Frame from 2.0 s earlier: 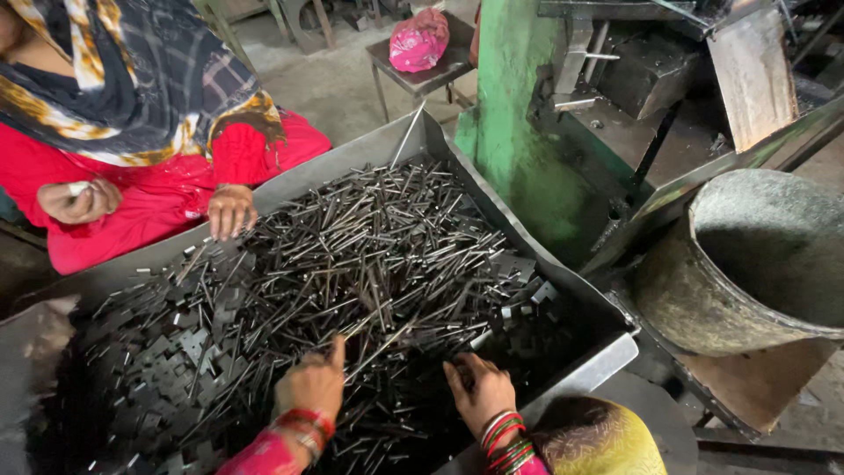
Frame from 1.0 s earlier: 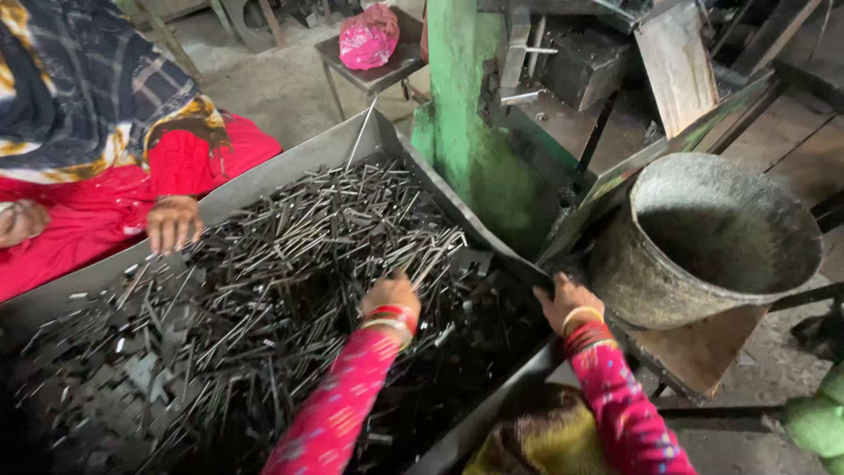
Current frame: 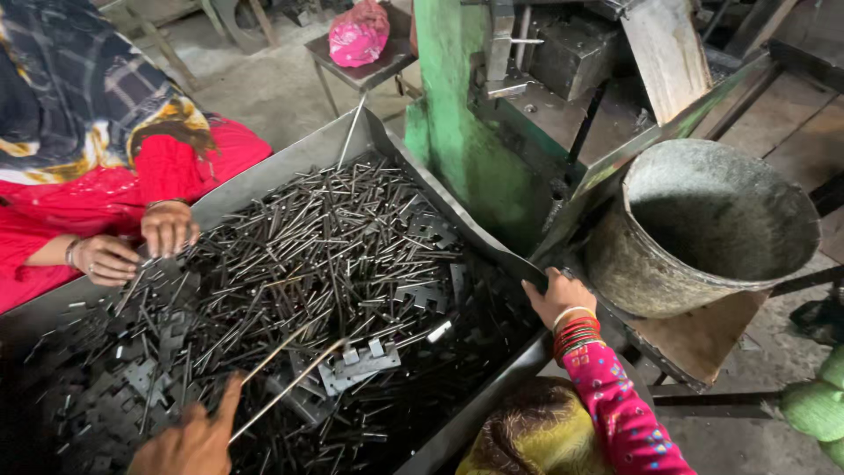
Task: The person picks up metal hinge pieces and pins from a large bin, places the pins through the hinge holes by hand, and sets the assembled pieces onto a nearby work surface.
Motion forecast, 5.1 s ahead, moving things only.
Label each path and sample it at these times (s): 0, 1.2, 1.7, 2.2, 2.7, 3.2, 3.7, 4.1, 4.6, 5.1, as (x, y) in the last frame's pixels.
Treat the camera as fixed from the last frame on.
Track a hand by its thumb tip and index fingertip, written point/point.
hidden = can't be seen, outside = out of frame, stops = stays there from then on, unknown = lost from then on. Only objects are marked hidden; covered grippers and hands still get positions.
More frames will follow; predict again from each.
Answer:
bent metal wire tongs: (274, 373) (294, 384) (311, 370) (327, 356) (477, 314) (447, 324) (296, 407) (465, 327) (424, 340) (352, 436)
left hand: (213, 441)/(237, 380) (240, 450)/(261, 402) (477, 320)/(491, 300) (277, 379)/(305, 343) (454, 317)/(468, 291) (419, 318)/(423, 296) (240, 442)/(260, 394) (454, 318)/(457, 298) (404, 342)/(409, 324) (310, 444)/(320, 417)
right hand: (524, 283)/(550, 282) (524, 288)/(550, 285) (545, 263)/(552, 276) (536, 262)/(546, 276) (540, 262)/(549, 273) (542, 264)/(549, 276) (535, 268)/(552, 281) (536, 271)/(552, 285) (532, 274)/(549, 287) (531, 278)/(552, 289)

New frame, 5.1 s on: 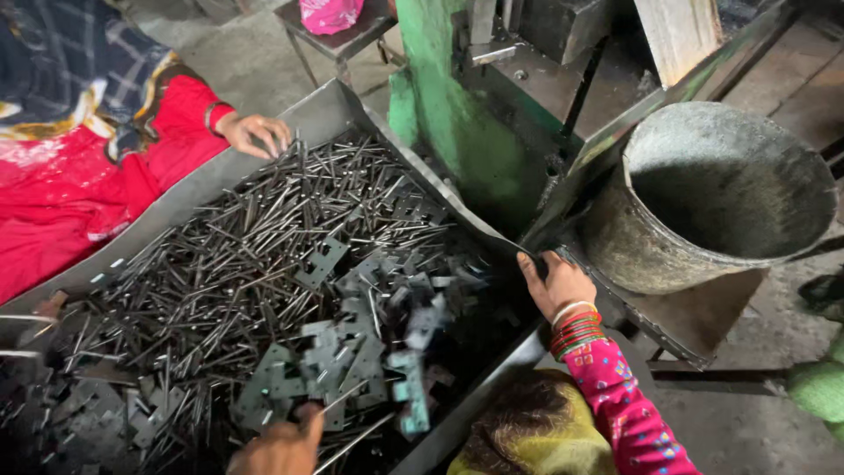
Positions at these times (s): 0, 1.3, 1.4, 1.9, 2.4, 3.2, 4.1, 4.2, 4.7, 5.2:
bent metal wire tongs: (340, 425) (399, 313) (399, 323) (294, 416) (437, 278) (378, 324) (308, 409) (310, 388) (244, 405) (285, 386)
left hand: (296, 436)/(305, 408) (373, 314)/(369, 298) (369, 327)/(366, 311) (249, 446)/(255, 410) (416, 279)/(414, 263) (352, 324)/(346, 313) (272, 448)/(264, 426) (286, 438)/(268, 415) (255, 434)/(284, 412) outside/(120, 447)
right hand: (521, 256)/(543, 265) (521, 258)/(544, 259) (521, 259)/(541, 258) (522, 261)/(546, 257) (522, 261)/(542, 254) (523, 262)/(543, 260) (525, 268)/(551, 262) (523, 266)/(549, 258) (500, 283)/(534, 259) (318, 412)/(304, 405)

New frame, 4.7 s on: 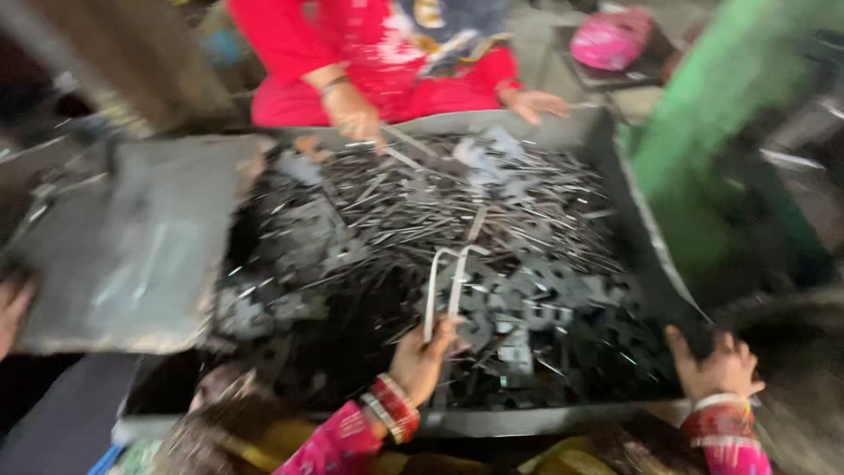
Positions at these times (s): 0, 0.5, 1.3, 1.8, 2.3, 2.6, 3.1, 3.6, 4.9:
bent metal wire tongs: (443, 297) (444, 308) hidden hidden hidden hidden hidden (360, 368) (462, 360)
left hand: (446, 320)/(463, 320) (404, 296)/(381, 272) (254, 331)/(227, 306) (224, 338)/(191, 309) (232, 343)/(202, 315) (232, 351)/(203, 328) (233, 358)/(209, 327) (176, 341)/(160, 321) (232, 336)/(214, 311)
right hand: (666, 330)/(711, 327) (461, 341)/(449, 330) (366, 341)/(363, 329) (371, 344)/(367, 331) (364, 363)/(357, 348) (361, 382)/(350, 366) (339, 385)/(325, 370) (402, 357)/(379, 335) (520, 386)/(506, 344)

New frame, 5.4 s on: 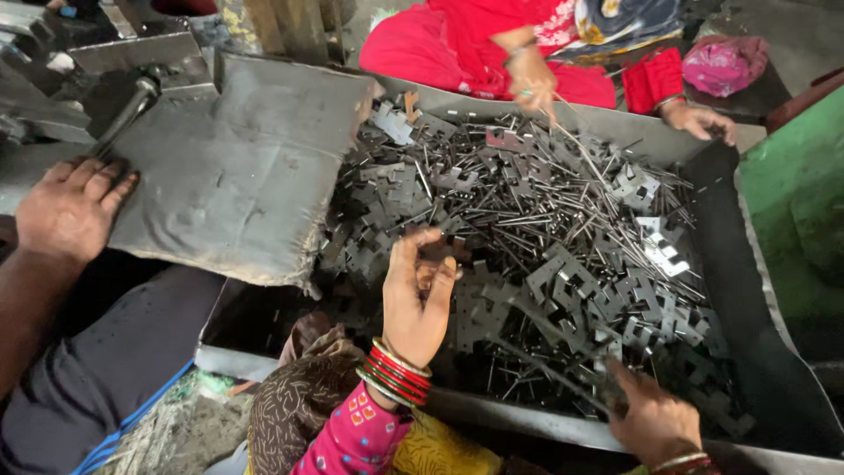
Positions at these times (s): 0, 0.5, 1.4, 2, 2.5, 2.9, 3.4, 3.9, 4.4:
bent metal wire tongs: (557, 359) (454, 361) hidden hidden hidden hidden hidden hidden hidden
notched steel hinge leaf: hidden hidden (599, 276) (588, 308) (688, 323) (563, 323) (264, 155) (273, 171) hidden
notched steel hinge leaf: hidden hidden hidden (523, 283) (507, 256) (553, 313) (240, 171) (252, 171) hidden
steel hinge pin: hidden hidden hidden hidden (626, 312) (473, 238) (279, 144) (292, 175) hidden
notched steel hinge leaf: hidden hidden hidden hidden hidden hidden hidden (659, 338) (586, 349)
left hand: (448, 263)/(435, 236) (448, 268)/(440, 244) (506, 314)/(500, 288) (520, 271)/(513, 255) (504, 267)/(514, 242) (551, 350)/(549, 306) (269, 162)/(267, 157) (490, 280)/(479, 266) (504, 305)/(493, 289)
right hand: (619, 399)/(616, 361) (457, 390)/(479, 334) (632, 287)/(634, 281) (582, 323)/(589, 308) (660, 306)/(658, 304) (582, 305)/(550, 298) (567, 347)/(577, 324) (683, 323)/(673, 330) (564, 358)/(580, 346)

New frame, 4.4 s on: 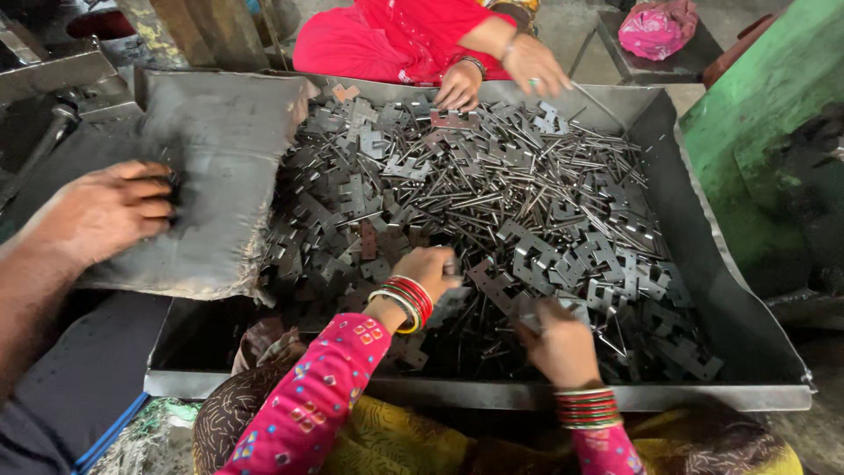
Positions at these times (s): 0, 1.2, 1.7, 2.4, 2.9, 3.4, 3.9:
notched steel hinge leaf: (530, 311) hidden (205, 187) (205, 187) (205, 187) (205, 187) hidden
notched steel hinge leaf: hidden (539, 288) (498, 278) (532, 311) (621, 307) (511, 291) hidden
notched steel hinge leaf: hidden (298, 137) hidden hidden (436, 210) (496, 284) hidden
steel hinge pin: hidden hidden hidden hidden (575, 297) (506, 262) hidden
left hand: (456, 283)/(443, 269) (314, 180)/(305, 179) (351, 173)/(324, 158) (451, 304)/(444, 261) (444, 187)/(467, 199) (502, 325)/(496, 283) (293, 161)/(296, 165)
right hand: (520, 324)/(532, 310) (519, 285)/(537, 272) (522, 282)/(535, 281) (514, 314)/(536, 305) (641, 291)/(630, 290) (525, 286)/(499, 284) (579, 319)/(598, 317)

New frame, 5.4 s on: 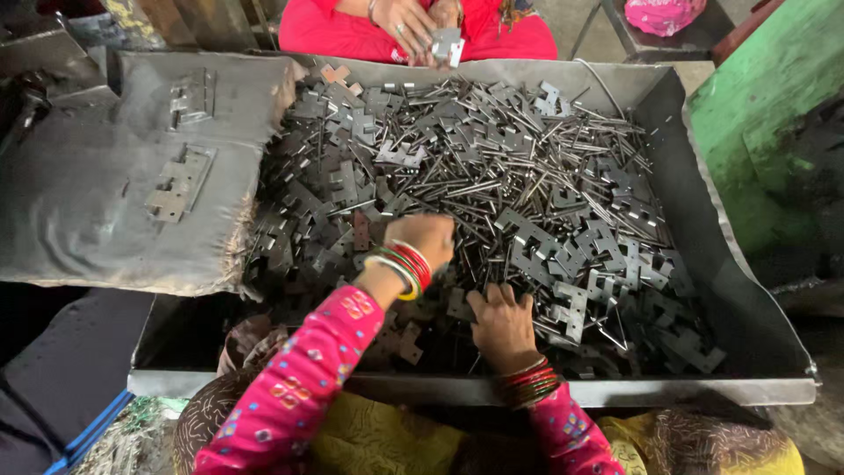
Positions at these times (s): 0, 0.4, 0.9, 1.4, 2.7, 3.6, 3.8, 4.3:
notched steel hinge leaf: hidden (462, 185) (478, 244) (124, 155) (185, 177) (185, 177) (185, 177) hidden
notched steel hinge leaf: hidden (564, 313) (488, 241) (142, 158) (208, 176) stops
notched steel hinge leaf: hidden hidden hidden hidden (518, 309) (531, 301) (499, 280) (429, 175)
left hand: (446, 243)/(443, 241) (453, 211)/(458, 181) (473, 250)/(481, 231) (135, 155)/(140, 156) (472, 269)/(458, 261) (527, 329)/(527, 283) (491, 270)/(498, 256) (410, 200)/(421, 182)
right hand: (477, 322)/(474, 304) (577, 288)/(554, 277) (518, 297)/(532, 281) (573, 296)/(601, 292) (518, 327)/(530, 301) (553, 288)/(517, 286) (535, 333)/(548, 309) (556, 338)/(556, 317)

